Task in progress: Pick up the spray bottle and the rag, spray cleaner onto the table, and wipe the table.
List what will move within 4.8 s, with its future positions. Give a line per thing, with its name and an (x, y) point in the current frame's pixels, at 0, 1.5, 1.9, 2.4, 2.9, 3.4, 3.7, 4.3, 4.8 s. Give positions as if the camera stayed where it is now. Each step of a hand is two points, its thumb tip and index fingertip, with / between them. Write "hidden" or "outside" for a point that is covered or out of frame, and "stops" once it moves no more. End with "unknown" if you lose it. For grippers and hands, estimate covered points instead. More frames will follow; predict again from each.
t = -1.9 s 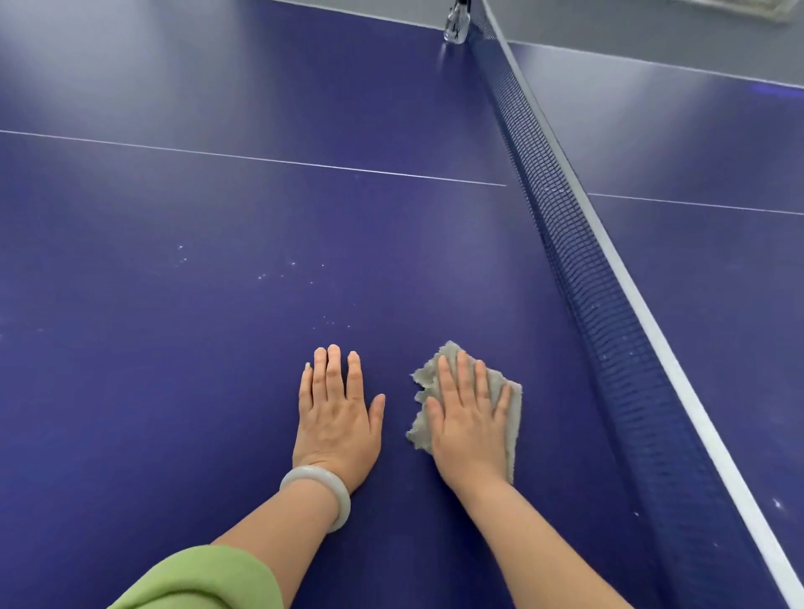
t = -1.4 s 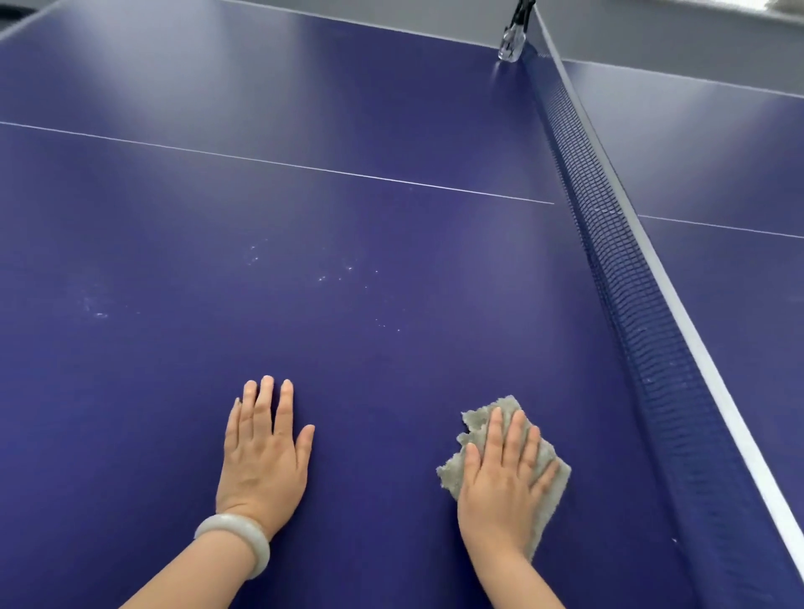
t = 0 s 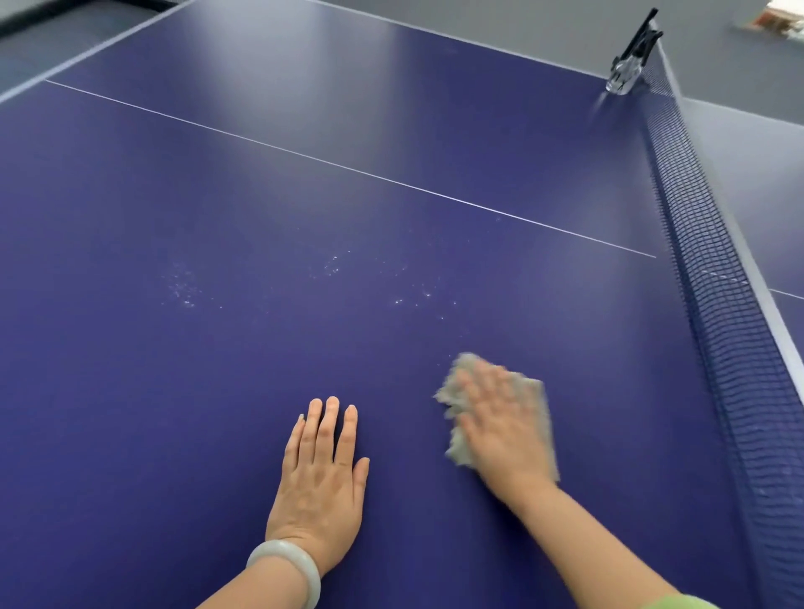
grey cleaning rag: (498, 412) (510, 316) (444, 307) (434, 275) (412, 207) (525, 261) (386, 276) (405, 401) (398, 398)
left hand: (358, 451)/(339, 413) (335, 341)/(311, 319) (335, 331)/(311, 321) (334, 341)/(311, 319) (334, 345)/(312, 320) (335, 335)/(312, 317) (334, 341)/(310, 317) (337, 338)/(313, 313) (245, 361)/(240, 327)
right hand: (470, 410)/(468, 372) (484, 300)/(518, 284) (420, 307)/(416, 277) (413, 274)/(412, 245) (389, 202)/(403, 183) (502, 247)/(521, 233) (359, 271)/(366, 240) (378, 384)/(407, 357) (370, 384)/(400, 357)

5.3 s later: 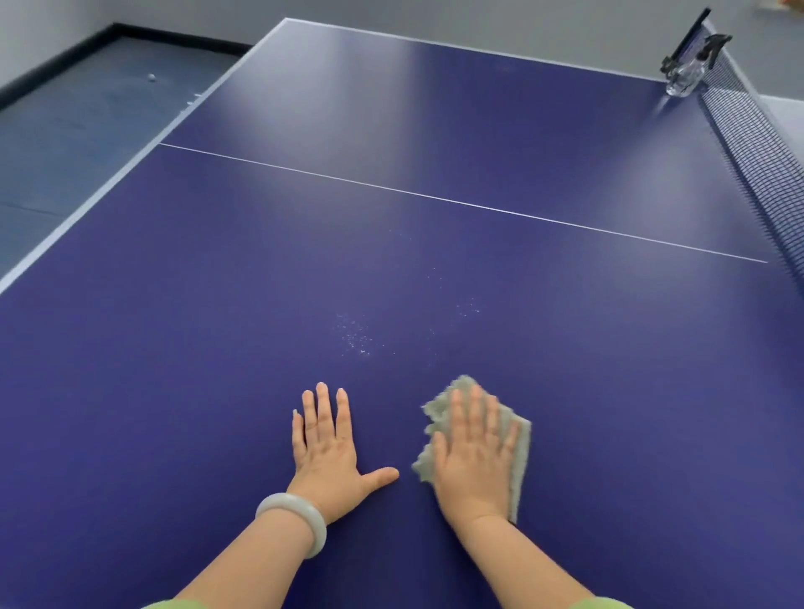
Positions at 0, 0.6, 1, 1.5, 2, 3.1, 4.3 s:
grey cleaning rag: (474, 443) (461, 457) (463, 412) (458, 311) (478, 228) (320, 274) (434, 348)
left hand: (400, 465)/(333, 386) (402, 451)/(337, 395) (293, 347)/(257, 321) (284, 349)/(253, 328) (283, 348)/(251, 329) (283, 346)/(255, 325) (261, 416)/(237, 387)
right hand: (441, 436)/(460, 396) (434, 436)/(451, 412) (440, 401)/(448, 374) (440, 300)/(451, 274) (461, 215)/(481, 203) (290, 269)/(305, 244) (399, 347)/(411, 313)

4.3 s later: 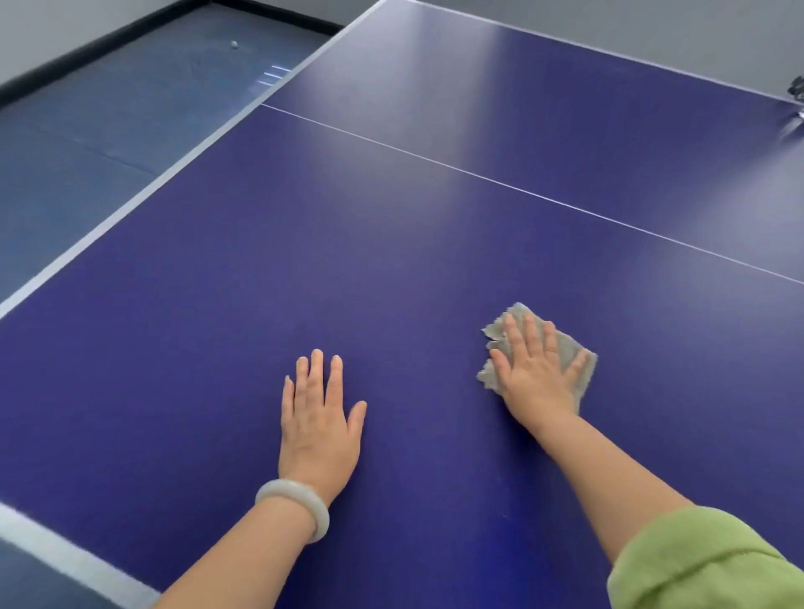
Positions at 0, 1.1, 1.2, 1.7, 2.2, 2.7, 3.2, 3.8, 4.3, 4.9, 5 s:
grey cleaning rag: (538, 357) (598, 445) (645, 465) (554, 469) (496, 574) (467, 602) (466, 600) (456, 420) (433, 525) outside outside
left hand: (354, 399)/(328, 363) (360, 437)/(332, 396) (358, 434)/(333, 395) (362, 435)/(334, 388) (360, 433)/(334, 387) (360, 434)/(334, 387) (252, 454)/(246, 403) (212, 456)/(208, 412) (206, 461)/(204, 410) (217, 459)/(200, 404) (214, 459)/(202, 404)
right hand: (499, 350)/(515, 315) (567, 438)/(576, 395) (614, 446)/(636, 414) (517, 470)/(527, 422) (451, 579)/(457, 512) (428, 586)/(458, 528) (421, 583)/(450, 521) (427, 398)/(461, 371) (402, 501)/(441, 460) outside/(432, 596) outside/(440, 607)

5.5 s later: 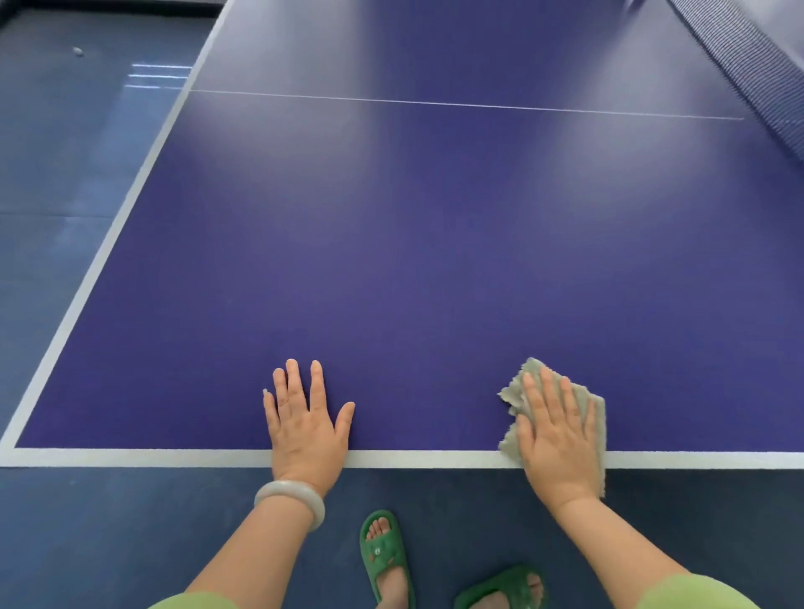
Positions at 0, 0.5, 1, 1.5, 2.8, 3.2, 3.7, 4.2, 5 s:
grey cleaning rag: (554, 418) (620, 429) (772, 455) (765, 483) outside outside outside outside outside
left hand: (346, 399)/(308, 365) (553, 384)/(537, 338) (659, 410)/(590, 345) (657, 412)/(588, 347) outside outside outside outside outside
right hand: (528, 419)/(536, 382) (592, 425)/(597, 389) (774, 435)/outside (802, 458)/(775, 475) outside outside outside outside outside

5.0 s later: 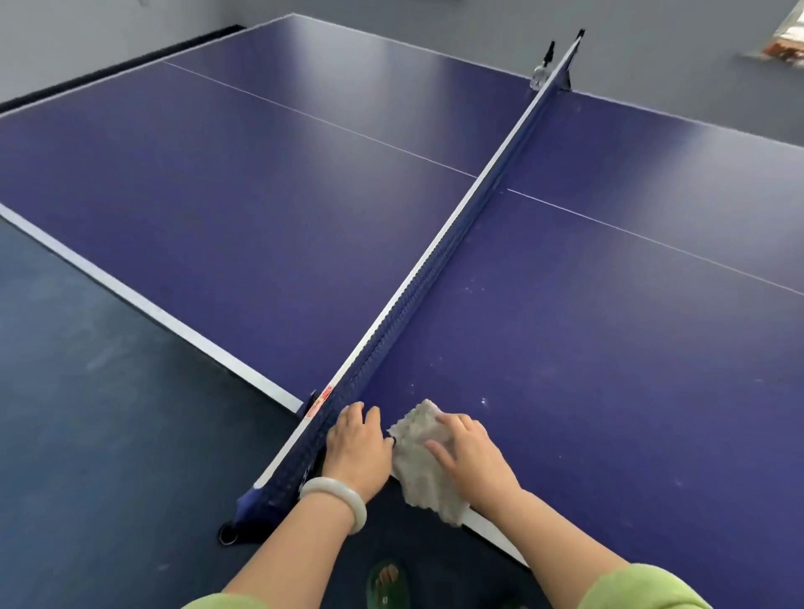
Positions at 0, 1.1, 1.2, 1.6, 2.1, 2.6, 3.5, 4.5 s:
grey cleaning rag: (428, 458) (386, 415) (390, 394) (407, 414) (447, 383) (489, 421) (411, 407) (557, 385)
left hand: (390, 429)/(375, 398) (412, 407)/(377, 386) (417, 386)/(390, 362) (436, 421)/(418, 386) (471, 397)/(467, 363) (516, 433)/(503, 394) (437, 415)/(422, 381) (441, 388)/(418, 368)
right hand: (429, 436)/(436, 411) (495, 364)/(498, 340) (493, 364)/(498, 340) (492, 364)/(497, 341) (493, 362)/(496, 341) (566, 392)/(577, 372) (562, 397)/(577, 375) (549, 378)/(552, 352)

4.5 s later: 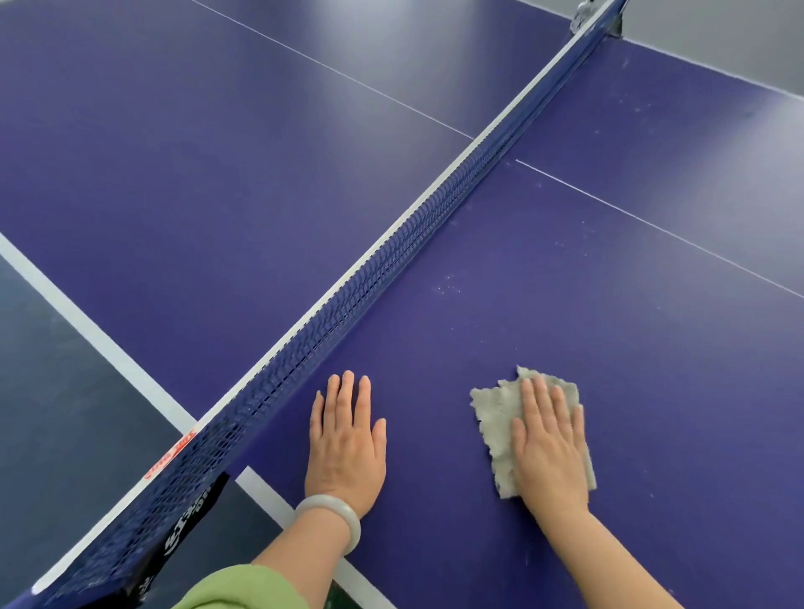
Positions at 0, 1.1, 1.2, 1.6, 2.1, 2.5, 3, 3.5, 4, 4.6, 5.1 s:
grey cleaning rag: (531, 431) (537, 332) (486, 349) (494, 257) (537, 372) (461, 447) (454, 491) (509, 528) outside outside outside
left hand: (378, 421)/(358, 388) (374, 417)/(356, 383) (374, 417)/(356, 383) (375, 418)/(358, 386) (374, 419)/(356, 385) (372, 418)/(356, 385) (375, 420)/(357, 382) (376, 421)/(358, 381) (374, 422)/(357, 383) (516, 499)/(494, 443) (541, 531)/(503, 468)
right hand: (522, 422)/(533, 385) (517, 329)/(539, 306) (464, 357)/(472, 329) (473, 262)/(486, 240) (521, 380)/(530, 344) (440, 459)/(456, 413) (427, 490)/(459, 449) (482, 520)/(518, 484) outside outside/(635, 602) outside/(680, 602)

